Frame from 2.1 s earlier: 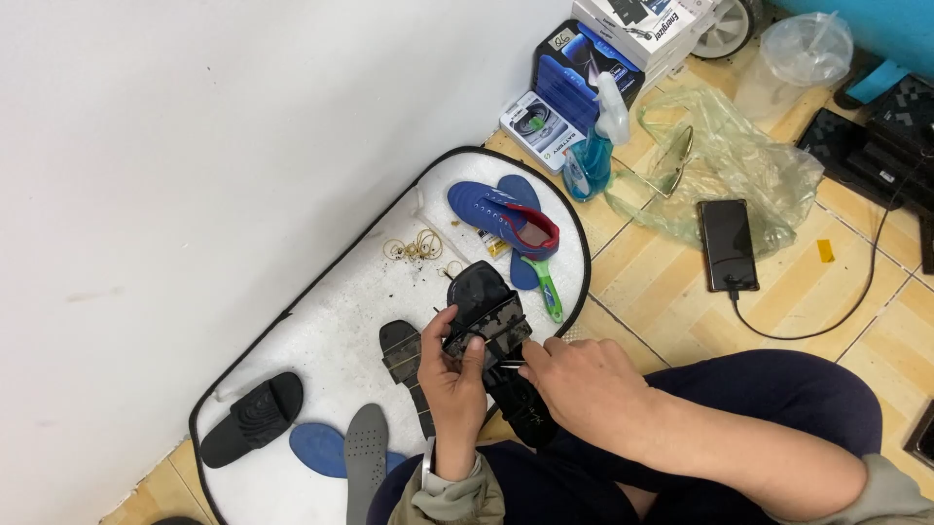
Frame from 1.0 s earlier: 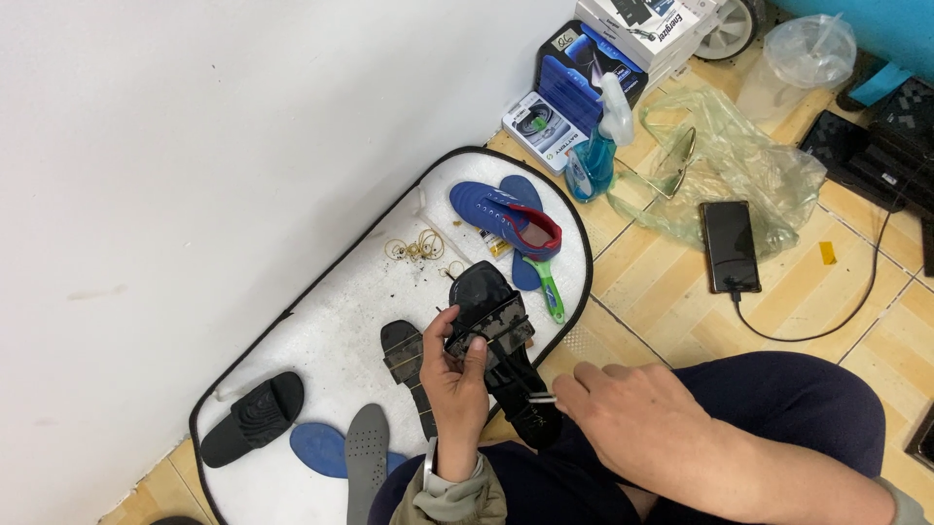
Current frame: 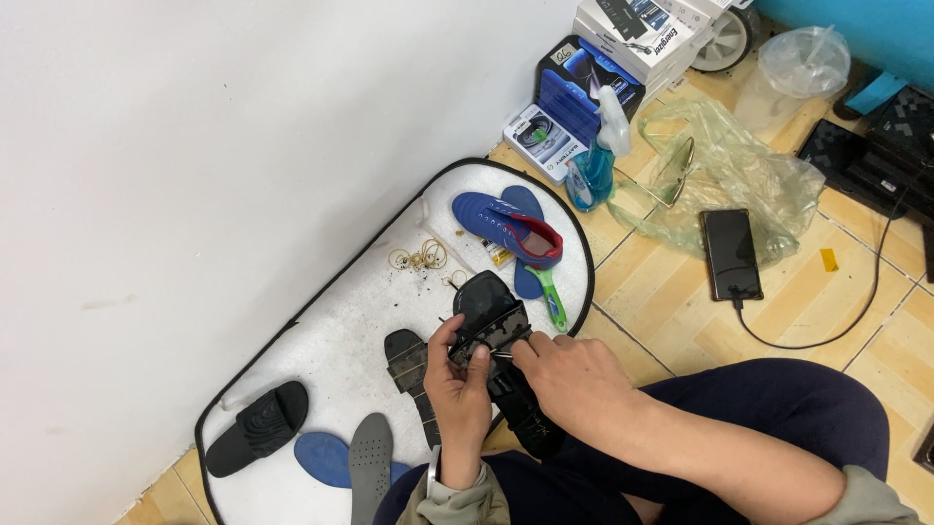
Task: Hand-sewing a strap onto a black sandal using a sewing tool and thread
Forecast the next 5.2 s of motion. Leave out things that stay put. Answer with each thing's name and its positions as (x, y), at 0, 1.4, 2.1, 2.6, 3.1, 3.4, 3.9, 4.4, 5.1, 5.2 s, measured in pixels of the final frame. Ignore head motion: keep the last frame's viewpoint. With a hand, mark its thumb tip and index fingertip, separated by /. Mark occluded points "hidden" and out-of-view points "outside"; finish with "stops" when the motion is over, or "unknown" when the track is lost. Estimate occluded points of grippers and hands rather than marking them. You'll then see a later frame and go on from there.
metal tweezers-like sewing tool: (506, 356) (531, 404) (536, 417) (543, 348) (528, 358) (547, 362) (552, 429) (540, 391) (526, 349) (526, 351)
left hand: (482, 348)/(464, 320) (473, 345)/(455, 322) (472, 345)/(458, 326) (483, 345)/(473, 327) (491, 346)/(480, 329) (485, 345)/(474, 327) (480, 346)/(476, 330) (470, 342)/(467, 333) (483, 344)/(480, 337) (484, 344)/(481, 337)
right hand: (545, 363)/(533, 363) (524, 420)/(530, 397) (531, 426)/(540, 425) (548, 350)/(551, 338) (541, 358)/(542, 348) (552, 372)/(557, 356) (563, 385)/(562, 384) (601, 521)/(571, 499) (561, 349)/(539, 340) (560, 351)/(539, 342)

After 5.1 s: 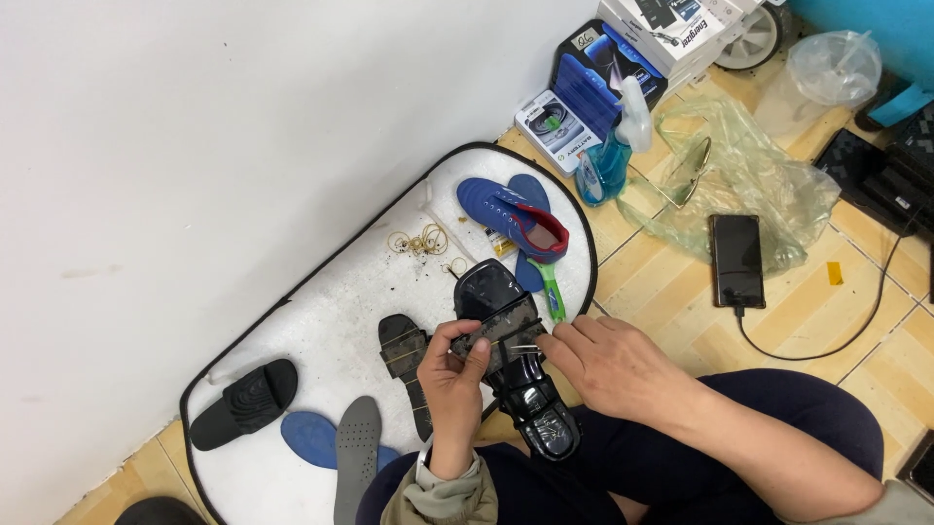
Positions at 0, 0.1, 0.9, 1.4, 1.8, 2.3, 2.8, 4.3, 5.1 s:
glossy black strappy sandal: (514, 359) (516, 359) (520, 367) (518, 372) (514, 375) (511, 366) (512, 370) (513, 384) (514, 387)
metal tweezers-like sewing tool: (528, 347) (528, 349) (517, 338) (508, 335) (503, 340) (514, 349) (514, 345) (515, 353) (517, 355)
right hand: (564, 350)/(543, 338) (564, 352)/(543, 341) (552, 329)/(535, 334) (545, 321)/(539, 336) (542, 329)/(534, 337) (548, 353)/(530, 345) (537, 352)/(530, 342) (541, 342)/(524, 348) (567, 337)/(542, 351)

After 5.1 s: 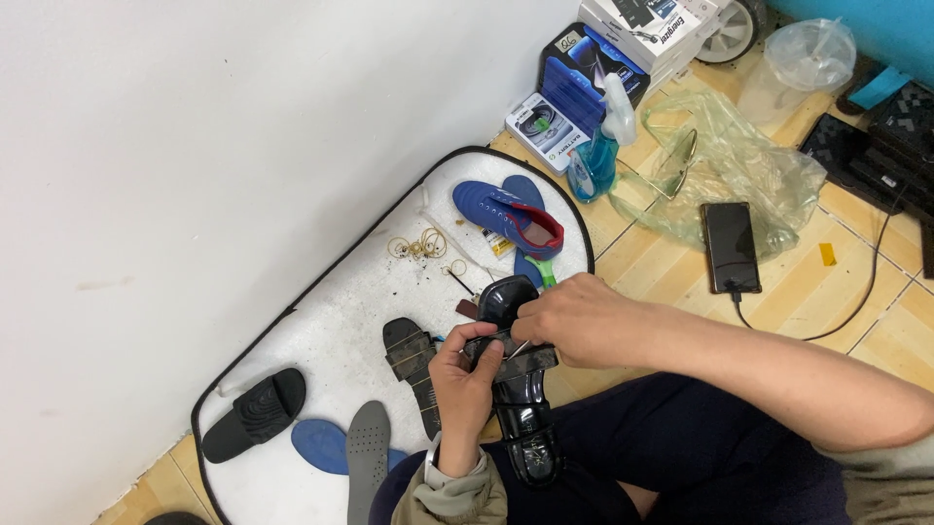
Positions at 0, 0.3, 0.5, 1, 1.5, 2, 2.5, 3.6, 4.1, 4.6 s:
glossy black strappy sandal: (518, 378) (521, 385) (519, 379) (518, 373) (516, 373) (523, 374) (510, 353) (503, 352) (512, 361) (505, 353)
metal tweezers-like sewing tool: (520, 347) (525, 348) (515, 329) (530, 358) (512, 354) (524, 357) (542, 352) (505, 351) stops
left hand: (499, 342)/(498, 333) (503, 345)/(504, 334) (495, 343)/(496, 334) (490, 339)/(487, 330) (491, 339)/(490, 332) (501, 342)/(500, 336) (479, 337)/(478, 332) (478, 337)/(477, 330) (487, 338)/(485, 333) (478, 338)/(479, 331)
right hand: (567, 326)/(544, 341) (542, 320)/(527, 348) (554, 313)/(544, 324) (554, 358)/(534, 353) (533, 361)/(523, 349) (574, 340)/(535, 348) (557, 359)/(545, 347) (538, 362)/(517, 345) (536, 338)/(542, 354) (541, 354)/(523, 349)

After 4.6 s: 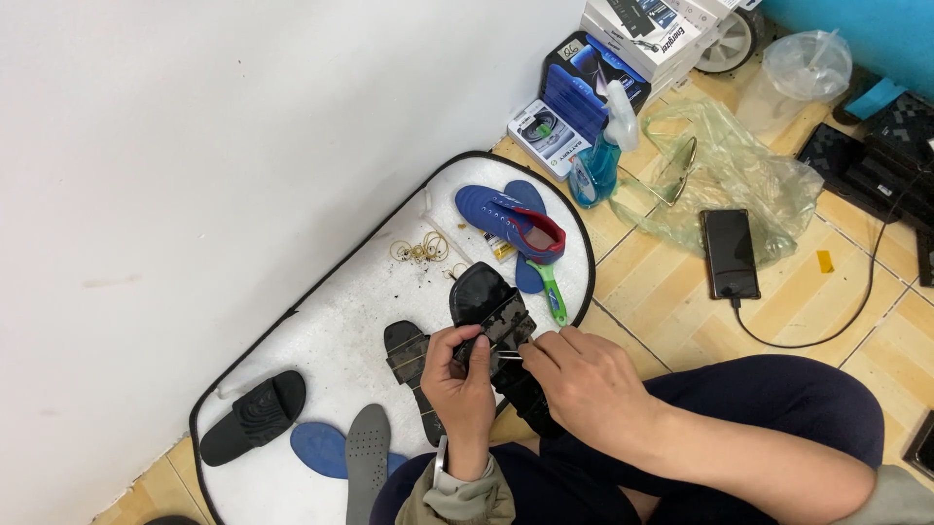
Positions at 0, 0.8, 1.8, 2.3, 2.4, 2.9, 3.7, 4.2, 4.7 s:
metal tweezers-like sewing tool: (512, 354) (510, 365) (502, 354) (505, 378) (514, 385) (519, 356) (517, 400) (535, 437) (508, 377)
right hand: (543, 353)/(525, 349) (548, 353)/(527, 363) (517, 349)/(530, 366) (553, 371)/(529, 380) (568, 376)/(545, 388) (531, 354)/(536, 353) (553, 380)/(533, 395) (550, 452)/(552, 440) (493, 383)/(510, 358)

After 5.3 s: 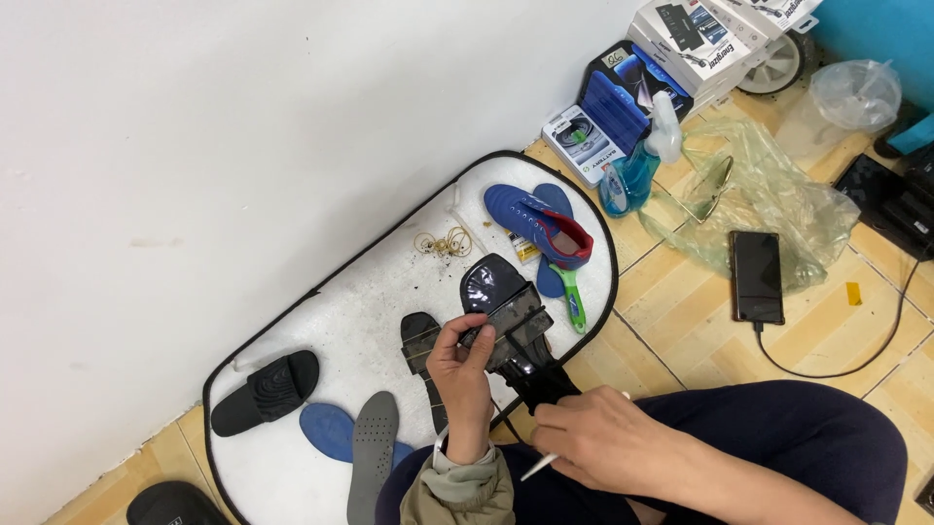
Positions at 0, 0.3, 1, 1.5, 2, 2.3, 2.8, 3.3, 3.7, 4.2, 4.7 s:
glossy black strappy sandal: (520, 341) (534, 357) (546, 356) (552, 352) (560, 344) (565, 346) (561, 346) (552, 348) stops
metal tweezers-like sewing tool: (543, 464) (552, 360) (552, 368) (597, 331) (587, 316) (586, 330) (583, 334) (604, 314) (585, 315) (554, 342) (547, 341)
left hand: (490, 328)/(487, 321) (530, 347)/(505, 320) (529, 355)/(519, 322) (533, 357)/(523, 320) (541, 354)/(531, 314) (550, 359)/(541, 314) (545, 345)/(535, 316) (536, 346)/(520, 314) (529, 353)/(515, 311) stops
right hand: (551, 450)/(549, 445) (556, 345)/(539, 325) (556, 341)/(550, 337) (559, 336)/(589, 324) (558, 329)/(555, 309) (547, 338)/(559, 307) (543, 341)/(556, 309) (579, 322)/(556, 306) (594, 323)/(597, 310) (582, 350)/(568, 341) (575, 351)/(559, 335)

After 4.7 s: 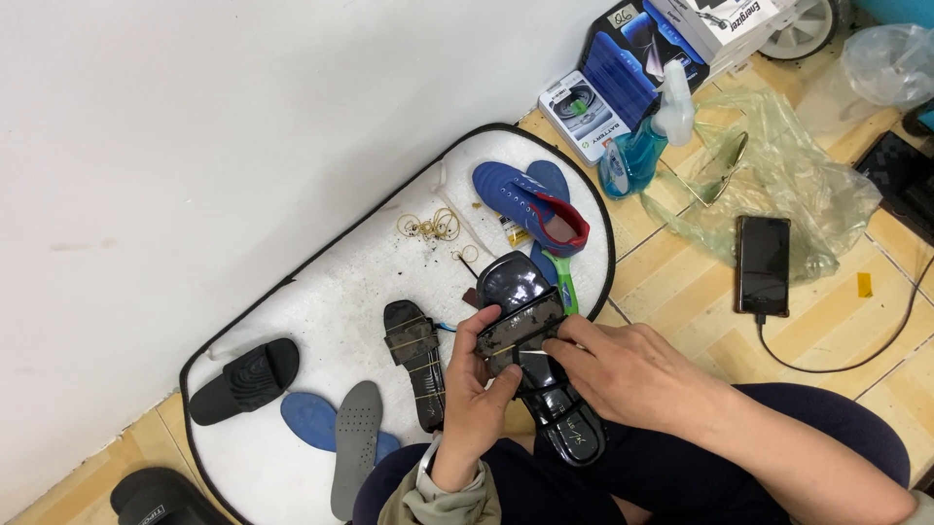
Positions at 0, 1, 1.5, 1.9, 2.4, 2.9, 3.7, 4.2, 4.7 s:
glossy black strappy sandal: (539, 357) (541, 362) (544, 366) (544, 373) (541, 371) (552, 383) (563, 405) (553, 372) (553, 363)
metal tweezers-like sewing tool: (536, 351) (529, 351) (530, 356) (529, 350) (525, 380) (535, 379) (548, 360) (539, 334) (551, 343)
left hand: (517, 366)/(499, 309) (518, 370)/(502, 312) (511, 367)/(507, 313) (513, 364)/(518, 318) (518, 373)/(511, 319) (536, 374)/(531, 333) (516, 365)/(542, 332) (516, 333)/(528, 325) (512, 329)/(523, 324)
right hand: (567, 363)/(549, 346) (567, 365)/(543, 346) (565, 373)/(548, 350) (567, 357)/(545, 342) (553, 402)/(537, 373) (576, 398)/(554, 370) (579, 363)/(579, 365) (586, 331)/(553, 329) (596, 340)/(569, 337)

